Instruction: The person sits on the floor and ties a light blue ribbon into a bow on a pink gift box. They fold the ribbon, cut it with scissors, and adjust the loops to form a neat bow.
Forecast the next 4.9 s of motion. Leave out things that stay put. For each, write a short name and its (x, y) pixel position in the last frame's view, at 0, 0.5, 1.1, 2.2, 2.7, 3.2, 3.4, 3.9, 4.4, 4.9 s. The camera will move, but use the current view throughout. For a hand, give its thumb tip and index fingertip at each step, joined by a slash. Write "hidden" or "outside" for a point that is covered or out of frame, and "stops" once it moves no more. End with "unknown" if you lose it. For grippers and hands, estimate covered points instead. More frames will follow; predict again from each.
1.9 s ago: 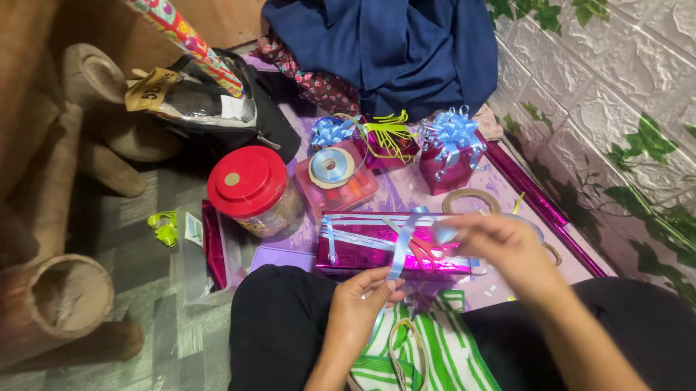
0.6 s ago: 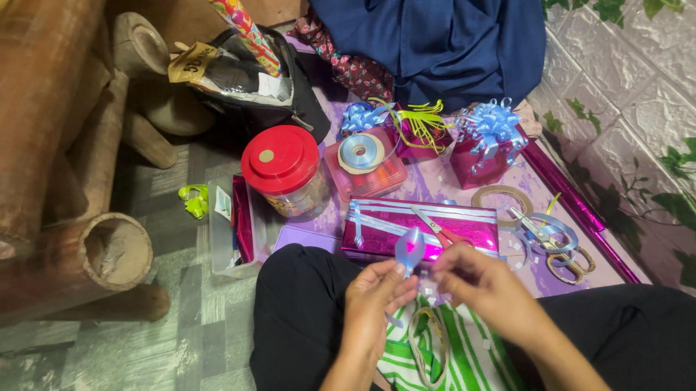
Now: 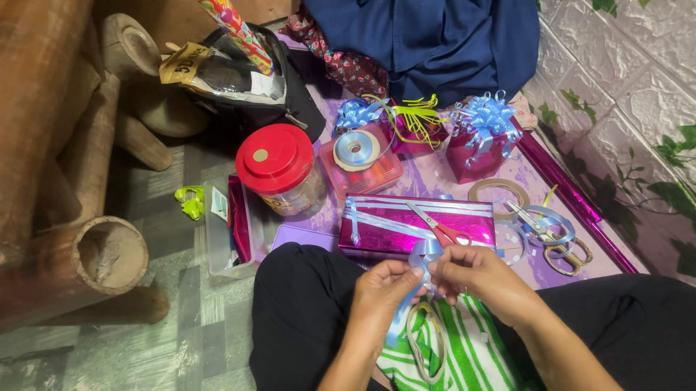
light blue ribbon strip: (422, 272) (422, 271) (422, 274) (394, 253) (378, 248) (384, 248) (391, 252) (402, 258) (415, 261) (418, 258)
left hand: (419, 272)/(418, 271) (421, 271)/(418, 275) (422, 273)/(423, 277) (391, 246)/(392, 255) (368, 238)/(371, 248) (377, 245)/(382, 255) (387, 249)/(388, 257) (395, 255)/(395, 260) (408, 262)/(411, 266) (415, 267)/(413, 257)
right hand: (436, 267)/(434, 280) (435, 268)/(435, 280) (437, 266)/(433, 277) (405, 290)/(409, 283) (406, 304)/(405, 296) (427, 257)/(419, 250) (428, 250)/(420, 248) (424, 257)/(417, 258) (425, 262)/(419, 265) (431, 256)/(427, 261)

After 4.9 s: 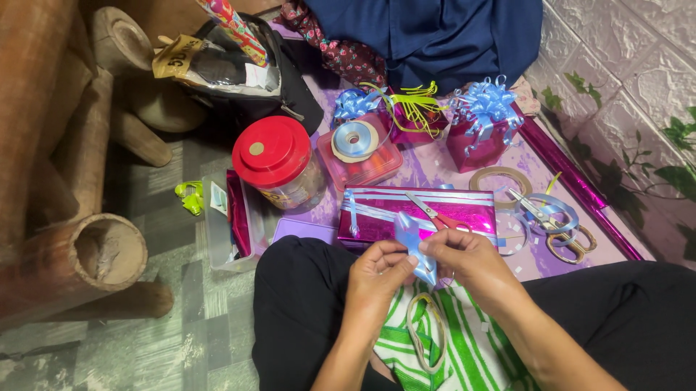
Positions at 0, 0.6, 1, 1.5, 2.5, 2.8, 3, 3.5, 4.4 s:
left hand: (412, 259)/(411, 248) (405, 248)/(410, 247) (407, 253)/(413, 242) (409, 245)/(417, 249) (405, 239)/(413, 243) (403, 237)/(411, 240) (404, 239)/(412, 241) (402, 237)/(410, 241) (405, 246)/(412, 245)

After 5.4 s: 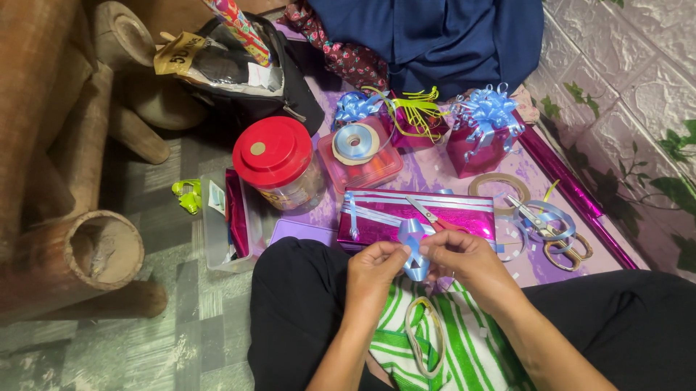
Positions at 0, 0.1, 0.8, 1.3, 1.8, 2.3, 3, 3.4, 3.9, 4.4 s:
light blue ribbon strip: (413, 250) (415, 250) (417, 249) (418, 249) (416, 248) (414, 249) (413, 262) (420, 259) (424, 251) (431, 239)
left hand: (405, 249)/(408, 249) (406, 250)/(410, 250) (408, 251)/(412, 249) (408, 249)/(414, 249) (408, 248)/(411, 249) (401, 249)/(404, 250) (417, 244)/(417, 238) (419, 242)/(421, 238) (415, 268)/(416, 251) (411, 263)/(405, 260)
right hand: (431, 250)/(423, 250) (430, 250)/(423, 249) (431, 251)/(427, 255) (432, 248)/(428, 252) (430, 247)/(426, 252) (434, 245)/(432, 250) (433, 247)/(422, 248) (445, 239)/(438, 241) (463, 224)/(456, 228) (470, 217)/(465, 221)

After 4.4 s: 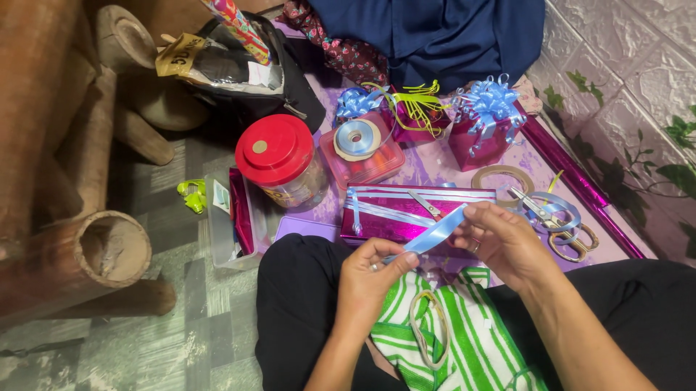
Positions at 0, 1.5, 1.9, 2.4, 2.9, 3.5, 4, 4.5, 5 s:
light blue ribbon strip: (433, 235) (432, 235) (444, 227) (444, 226) (434, 239) (422, 252) (425, 257) (438, 250) (431, 250)
left hand: (413, 259)/(406, 256) (408, 255)/(404, 254) (402, 259)/(408, 252) (408, 264)/(407, 253) (402, 268)/(401, 259) (388, 277)/(387, 270) (396, 287)/(395, 263) (432, 253)/(431, 251) (427, 254)/(425, 253)
right hand: (471, 212)/(466, 215) (418, 249)/(419, 229) (430, 240)/(436, 223) (432, 240)/(446, 204) (458, 219)/(458, 206) (466, 223)/(464, 223) (451, 228)/(461, 224) (448, 231)/(441, 236) (436, 242)/(435, 247)

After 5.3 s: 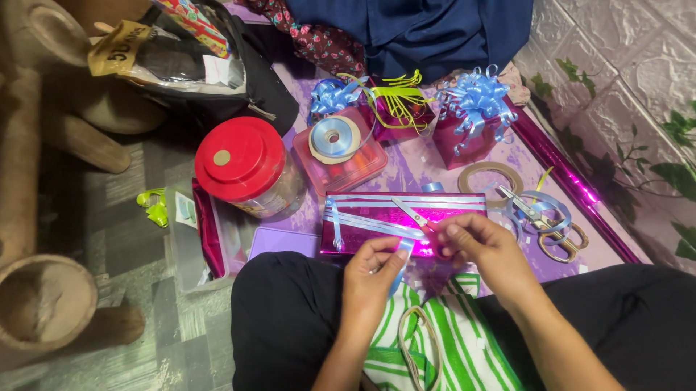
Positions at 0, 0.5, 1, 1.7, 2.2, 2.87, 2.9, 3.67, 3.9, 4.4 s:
light blue ribbon strip: (402, 258) (398, 264) (407, 252) (422, 260) (412, 280) (407, 288) (407, 288) (419, 275) (418, 276) (416, 281)
left hand: (403, 253)/(399, 244) (393, 250)/(401, 243) (390, 259)/(391, 246) (399, 265)/(399, 262) (397, 264)/(390, 245) (403, 273)/(392, 245) (405, 274)/(393, 245) (418, 284)/(408, 257) (417, 276)/(411, 258) (412, 272)/(407, 262)
right hand: (451, 229)/(440, 232) (417, 253)/(405, 240) (427, 242)/(422, 230) (425, 248)/(422, 245) (430, 264)/(421, 265) (428, 268)/(419, 267) (427, 270)/(418, 267) (429, 256)/(429, 257) (426, 257)/(424, 261) (431, 257)/(424, 263)

